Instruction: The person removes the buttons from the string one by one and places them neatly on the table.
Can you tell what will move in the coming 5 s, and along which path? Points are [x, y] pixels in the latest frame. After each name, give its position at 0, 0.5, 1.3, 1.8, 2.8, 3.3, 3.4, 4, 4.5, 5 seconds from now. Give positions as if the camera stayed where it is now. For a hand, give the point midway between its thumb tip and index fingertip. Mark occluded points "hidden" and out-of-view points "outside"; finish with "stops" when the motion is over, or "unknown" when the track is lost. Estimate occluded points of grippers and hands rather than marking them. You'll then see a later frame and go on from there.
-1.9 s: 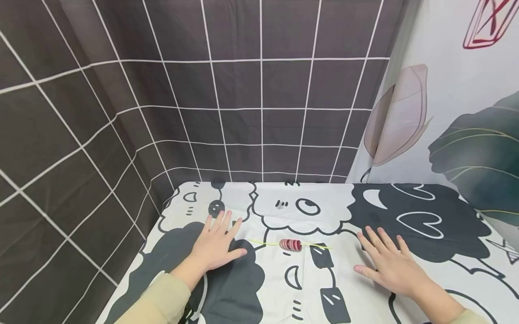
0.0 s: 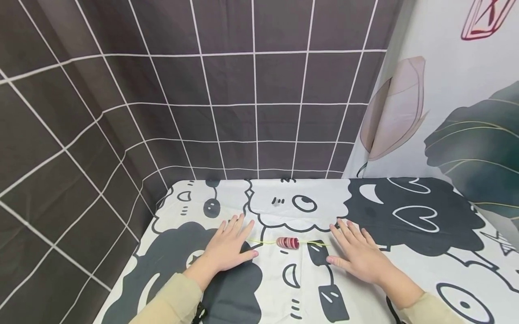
right hand: [333, 242] [327, 243] [319, 242] [315, 239] [306, 242] [301, 243] stops

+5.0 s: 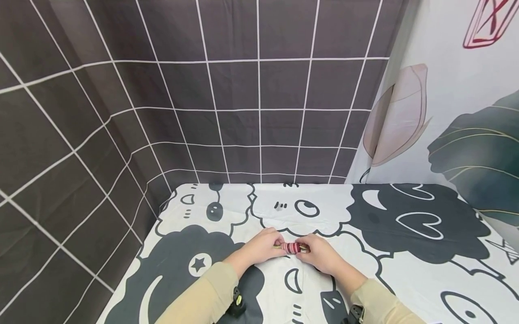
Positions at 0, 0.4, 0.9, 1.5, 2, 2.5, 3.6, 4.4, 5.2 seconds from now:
yellow string with stacked buttons: [290, 248] [291, 247] [290, 249] [292, 244] [291, 241] [290, 241] [288, 239] stops
left hand: [288, 250] [291, 250] [295, 253] [296, 249] [296, 244] stops

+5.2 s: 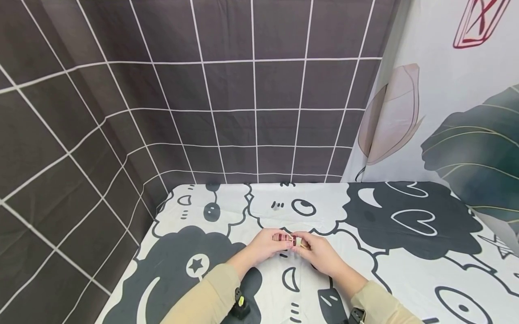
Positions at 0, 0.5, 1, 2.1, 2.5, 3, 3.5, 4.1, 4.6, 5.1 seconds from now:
dark red button: [294, 241] [297, 241] [302, 239] [316, 238] [322, 237] [331, 236] [341, 235] [346, 236] [347, 240] [347, 241]
right hand: [294, 243] [297, 243] [302, 241] [317, 240] [323, 238] [332, 238] [343, 236] [348, 237] [350, 245] [352, 244]

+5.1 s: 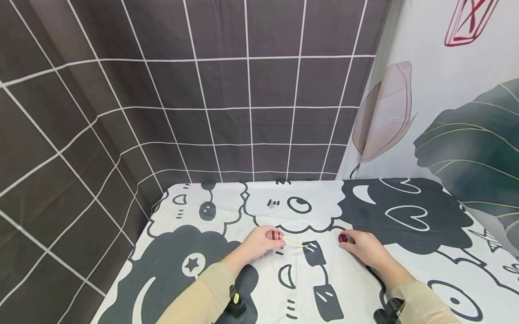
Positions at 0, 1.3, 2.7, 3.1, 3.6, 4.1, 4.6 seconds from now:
right hand: [347, 241] [336, 238] [307, 244] [302, 245] [293, 249] [289, 245] [284, 243]

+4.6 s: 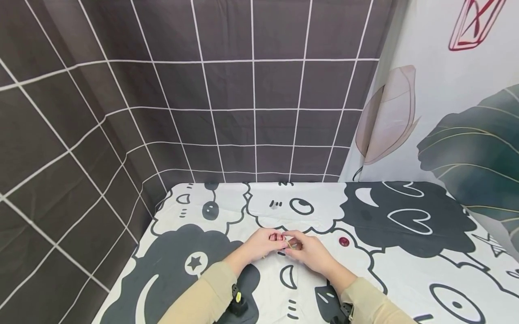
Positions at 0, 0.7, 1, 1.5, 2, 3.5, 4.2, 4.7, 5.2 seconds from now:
pink button: [285, 238] [286, 239] [288, 240] [293, 241] [297, 239] [318, 237] [328, 237] [340, 237] [347, 239]
right hand: [286, 244] [289, 244] [291, 243] [296, 242] [301, 243] [321, 240] [332, 240] [344, 240] [351, 241]

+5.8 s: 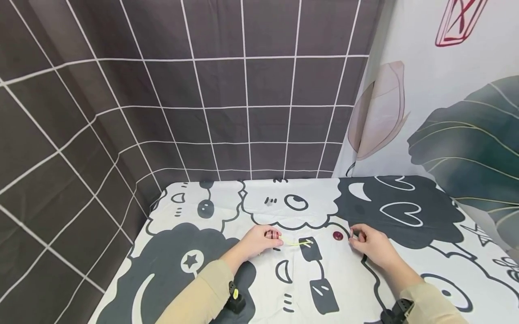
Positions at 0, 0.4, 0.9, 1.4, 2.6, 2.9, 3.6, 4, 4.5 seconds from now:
right hand: [356, 235] [362, 237] [365, 238] [366, 239] [361, 237] [361, 235] [340, 233] [325, 234] [304, 235]

